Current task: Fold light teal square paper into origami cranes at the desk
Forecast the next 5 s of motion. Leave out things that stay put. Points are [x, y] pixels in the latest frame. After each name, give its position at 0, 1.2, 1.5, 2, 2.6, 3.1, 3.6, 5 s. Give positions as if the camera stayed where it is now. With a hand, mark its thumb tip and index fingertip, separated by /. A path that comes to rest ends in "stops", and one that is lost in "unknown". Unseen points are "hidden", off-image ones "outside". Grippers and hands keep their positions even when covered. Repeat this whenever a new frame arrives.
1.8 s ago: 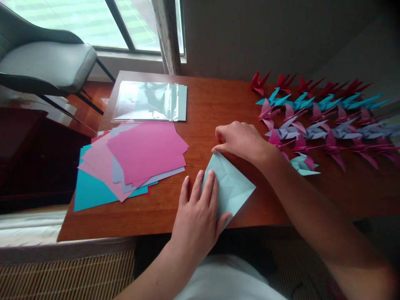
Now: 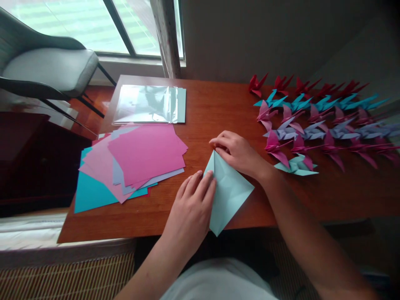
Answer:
light teal square origami paper: [222, 189] [218, 184] [217, 184] [213, 184] stops
left hand: [207, 201]/[218, 182] [205, 178]/[206, 163] [206, 173]/[207, 160] [205, 169]/[204, 156] [205, 169]/[202, 149] [204, 169]/[201, 148] [204, 168]/[202, 149] [213, 192]/[213, 171]
right hand: [218, 146]/[209, 147] [231, 169]/[230, 157] [231, 172]/[234, 164] [230, 179]/[219, 166] [229, 183]/[215, 173] [227, 186]/[214, 176] [227, 186]/[213, 178] [226, 189]/[212, 177]

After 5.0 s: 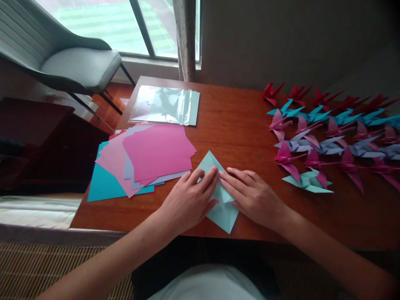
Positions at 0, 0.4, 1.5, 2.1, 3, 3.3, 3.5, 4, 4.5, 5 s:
left hand: [217, 198]/[219, 177] [217, 199]/[219, 175] [218, 200]/[219, 177] [214, 196]/[219, 175] [213, 195]/[217, 177] [213, 194]/[217, 177] [212, 195]/[217, 177] [212, 196]/[214, 180] [213, 195]/[215, 182] [200, 187]/[194, 163]
right hand: [231, 196]/[218, 182] [228, 167]/[229, 169] [209, 143]/[215, 149] [221, 165]/[223, 167] [224, 168]/[229, 169] [218, 159]/[226, 163] [209, 148]/[219, 152] [215, 184]/[216, 163] [235, 169]/[227, 162] [227, 181]/[228, 170]

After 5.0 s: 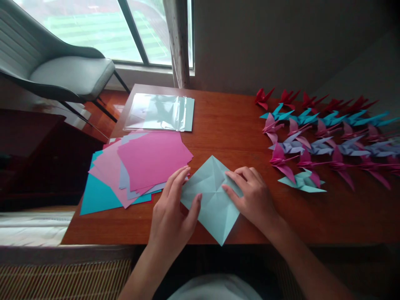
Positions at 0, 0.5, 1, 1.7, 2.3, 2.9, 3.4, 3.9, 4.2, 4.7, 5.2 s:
light teal square origami paper: [216, 193] [215, 196] [212, 198] [217, 200] stops
left hand: [198, 193]/[191, 169] [203, 188]/[194, 170] [198, 196]/[199, 171] [225, 217]/[214, 180] [228, 219]/[216, 181] [228, 220]/[217, 182] [227, 219]/[217, 182] [229, 220]/[216, 184] [229, 220]/[216, 184] [229, 221]/[216, 184] [227, 221]/[216, 188]
right hand: [225, 185]/[225, 174] [224, 189]/[216, 173] [216, 188]/[213, 173] [219, 176]/[213, 162] [218, 176]/[212, 160] [217, 175]/[211, 159] [218, 174]/[212, 158] [218, 174]/[213, 155] [218, 173]/[212, 157] [215, 172]/[212, 157] [214, 173]/[213, 157]

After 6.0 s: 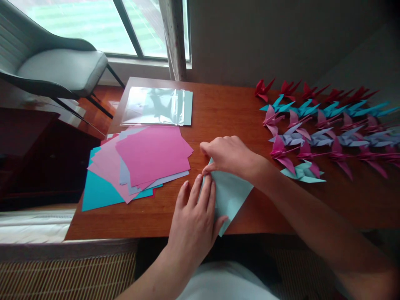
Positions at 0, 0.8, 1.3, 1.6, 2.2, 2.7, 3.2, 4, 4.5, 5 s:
light teal square origami paper: [223, 192] [222, 190] [223, 191] [222, 190] [215, 188] [225, 194] [228, 192] [225, 182] [222, 180] [229, 184]
left hand: [228, 214]/[215, 183] [227, 213]/[216, 183] [226, 212]/[216, 182] [224, 211]/[216, 183] [195, 180]/[201, 170] [197, 177]/[200, 164] [206, 215]/[209, 178] [194, 178]/[193, 165] [189, 177]/[189, 163] [194, 180]/[194, 168]
right hand: [206, 169]/[207, 154] [213, 146]/[217, 141] [206, 170]/[198, 152] [222, 133]/[221, 130] [235, 176]/[234, 173] [246, 177]/[244, 172] [249, 173]/[248, 164] [258, 168]/[250, 162] [263, 169]/[250, 163] [259, 211]/[242, 173]

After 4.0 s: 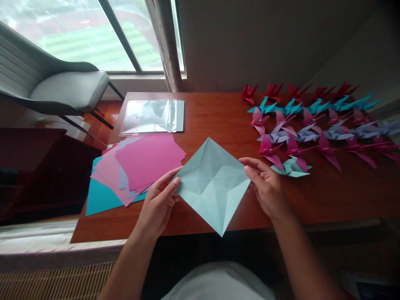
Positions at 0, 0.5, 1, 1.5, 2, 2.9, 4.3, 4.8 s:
light teal square origami paper: [214, 181] [211, 179] [217, 183] [218, 184] [218, 188] [218, 185] [221, 194] [219, 193]
left hand: [184, 179]/[185, 167] [179, 178]/[181, 166] [184, 180]/[185, 170] [185, 181]/[187, 169] [188, 182]/[191, 171] [188, 185]/[190, 171] [204, 230]/[200, 180] [208, 205]/[204, 192]
right hand: [245, 166]/[239, 161] [248, 167]/[238, 162] [241, 205]/[230, 171] [237, 215]/[230, 181] [229, 203]/[227, 169] [230, 197]/[227, 167] [237, 201]/[228, 171] [231, 202]/[224, 174]

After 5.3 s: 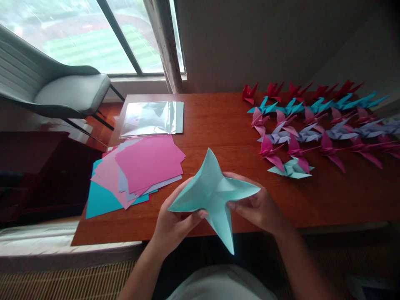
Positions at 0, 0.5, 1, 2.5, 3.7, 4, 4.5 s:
light teal square origami paper: [215, 195] [217, 194] [216, 192] [215, 185] [214, 189] [215, 189] [217, 192]
left hand: [206, 210]/[196, 179] [207, 210]/[201, 178] [206, 206]/[200, 179] [210, 201]/[202, 177] [210, 202]/[204, 178] [210, 203]/[204, 179] [210, 204]/[208, 181]
right hand: [227, 204]/[223, 177] [230, 202]/[226, 175] [228, 201]/[226, 175] [230, 195]/[228, 184] [228, 196]/[220, 197] [227, 200]/[224, 196] [226, 201]/[224, 179]

